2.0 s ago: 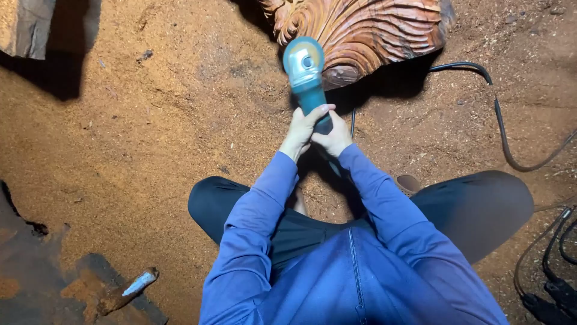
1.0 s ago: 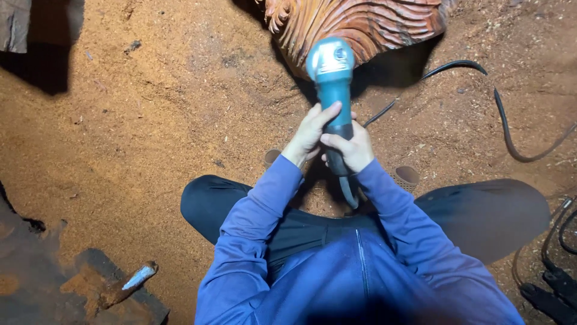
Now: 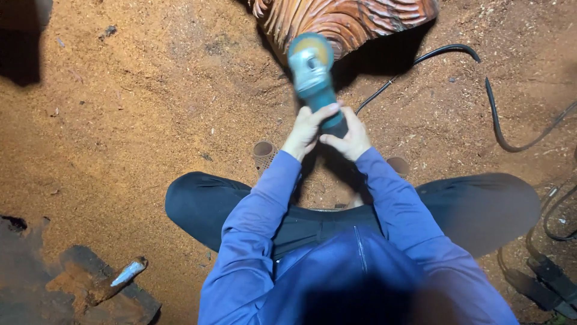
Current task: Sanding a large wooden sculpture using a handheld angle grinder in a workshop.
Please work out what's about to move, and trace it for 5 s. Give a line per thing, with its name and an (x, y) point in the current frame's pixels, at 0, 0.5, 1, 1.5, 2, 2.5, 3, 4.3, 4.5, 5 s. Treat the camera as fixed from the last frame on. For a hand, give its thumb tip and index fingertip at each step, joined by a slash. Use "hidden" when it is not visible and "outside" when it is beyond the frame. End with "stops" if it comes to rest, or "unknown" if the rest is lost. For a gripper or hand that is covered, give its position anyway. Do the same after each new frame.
teal angle grinder: (317, 91) (302, 94) (301, 97) (322, 95) (335, 93) (347, 89) (324, 95) (349, 86) (356, 81) (354, 77)
left hand: (345, 101)/(335, 102) (317, 102)/(314, 100) (313, 109)/(312, 107) (331, 108)/(325, 101) (350, 103)/(343, 103) (364, 106)/(351, 106) (342, 111)/(334, 110) (363, 105)/(353, 101) (365, 99)/(356, 107) (361, 93)/(355, 103)
right hand: (319, 137)/(333, 112) (307, 133)/(324, 116) (308, 135)/(325, 109) (322, 132)/(336, 113) (338, 123)/(352, 102) (349, 115)/(354, 106) (333, 119)/(343, 112) (352, 107)/(354, 104) (358, 100)/(359, 102) (353, 94)/(363, 100)

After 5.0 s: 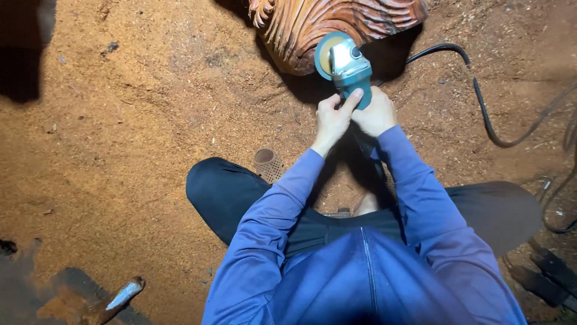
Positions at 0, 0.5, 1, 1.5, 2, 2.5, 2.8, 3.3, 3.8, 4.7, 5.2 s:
teal angle grinder: (352, 79) (355, 73) (320, 87) (368, 72) (370, 70) (376, 74) (374, 71) (376, 71) (360, 94) (339, 99) (334, 104)
left hand: (361, 92)/(354, 103) (359, 84)/(353, 97) (328, 95)/(327, 107) (361, 81)/(365, 98) (366, 88)/(368, 97) (378, 105)/(374, 94) (371, 104)/(365, 82) (371, 108)/(365, 84) (362, 107)/(356, 110) (357, 114)/(345, 113) (357, 114)/(345, 109)
right hand: (352, 95)/(361, 101) (350, 102)/(363, 78) (323, 117)/(335, 86) (355, 88)/(372, 79) (361, 85)/(373, 78) (368, 86)/(375, 86) (365, 83)/(372, 84) (367, 87)/(375, 83) (350, 117)/(364, 102) (346, 125)/(350, 110) (344, 118)/(346, 111)

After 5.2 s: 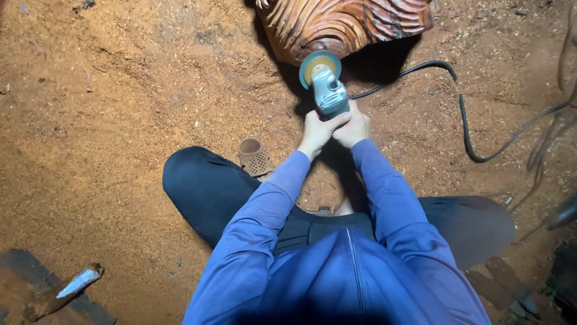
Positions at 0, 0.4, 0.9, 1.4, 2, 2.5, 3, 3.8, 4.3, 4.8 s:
teal angle grinder: (332, 101) (312, 101) (312, 102) (331, 93) (338, 87) (340, 81) (329, 82) (339, 83) (313, 96) (321, 89)
left hand: (355, 114)/(343, 108) (333, 115)/(323, 104) (331, 117)/(323, 106) (346, 112)/(336, 110) (349, 98)/(338, 112) (347, 94)/(342, 110) (336, 89)/(339, 107) (345, 98)/(343, 107) (324, 106)/(327, 110) (328, 99)/(331, 105)
right hand: (340, 117)/(342, 110) (322, 116)/(330, 108) (321, 124)/(332, 114) (332, 119)/(343, 114) (339, 102)/(348, 108) (336, 100)/(351, 104) (326, 98)/(352, 105) (338, 104)/(359, 107) (317, 116)/(338, 111) (321, 107)/(345, 104)

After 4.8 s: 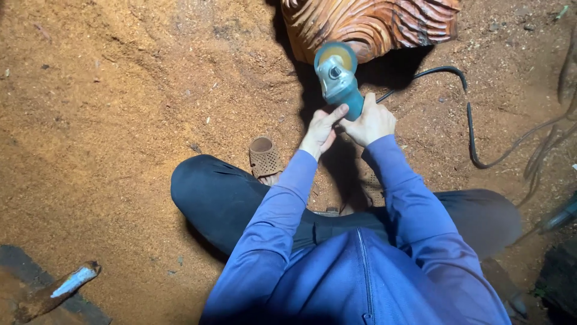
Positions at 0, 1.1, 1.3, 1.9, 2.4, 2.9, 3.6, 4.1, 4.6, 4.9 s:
teal angle grinder: (343, 91) (344, 84) (353, 81) (319, 93) (336, 98) (351, 95) (330, 99) (342, 97) (354, 97) (332, 100)
left hand: (350, 102)/(351, 108) (344, 96)/(342, 108) (365, 95)/(355, 98) (324, 104)/(323, 100) (346, 110)/(338, 103) (366, 106)/(351, 104) (342, 109)/(335, 107) (359, 108)/(345, 107) (368, 111)/(349, 110) (347, 110)/(339, 106)
right hand: (343, 110)/(365, 107) (341, 118)/(359, 106) (349, 113)/(364, 106) (327, 122)/(338, 110) (335, 127)/(352, 114) (348, 124)/(359, 114) (333, 122)/(351, 116) (341, 123)/(353, 117) (349, 124)/(359, 113) (337, 124)/(350, 112)

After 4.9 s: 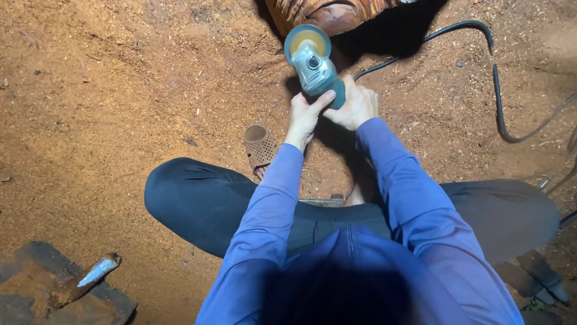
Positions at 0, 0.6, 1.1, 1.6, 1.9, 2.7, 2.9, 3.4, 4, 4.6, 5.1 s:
teal angle grinder: (320, 79) (318, 65) (312, 42) outside outside outside outside outside (363, 5) (410, 10) (387, 14)
left hand: (336, 90)/(328, 87) (330, 80)/(320, 73) (312, 46)/(303, 74) outside/(334, 20) outside outside/(391, 2) outside/(383, 7) outside/(374, 7) (392, 8)/(356, 17) (420, 19)/(406, 19) (396, 25)/(382, 28)
right hand: (329, 107)/(343, 91) (318, 86)/(332, 87) (310, 88)/(333, 65) (331, 31)/(356, 5) outside (385, 27)/(404, 9) (377, 32)/(387, 28) (361, 43)/(379, 29) (345, 52)/(361, 39) (387, 61)/(410, 45) (368, 59)/(388, 44)

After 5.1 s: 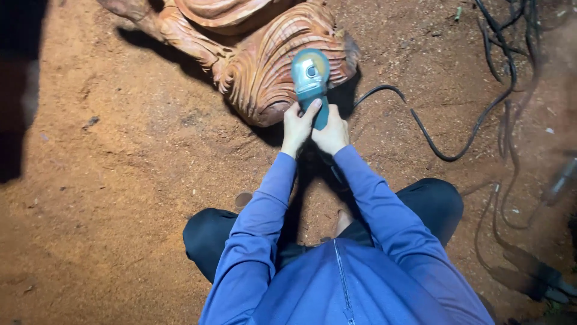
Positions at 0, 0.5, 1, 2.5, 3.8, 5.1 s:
teal angle grinder: (314, 97) (325, 96) (336, 103) (349, 115) (335, 100) (308, 89)
left hand: (320, 103)/(314, 105) (338, 104)/(317, 108) (348, 112)/(327, 113) (359, 124)/(352, 119) (341, 107)/(339, 107) (317, 96)/(303, 97)
right hand: (310, 126)/(323, 114) (319, 127)/(330, 114) (316, 133)/(327, 119) (346, 140)/(359, 130) (336, 127)/(349, 114) (309, 116)/(316, 108)

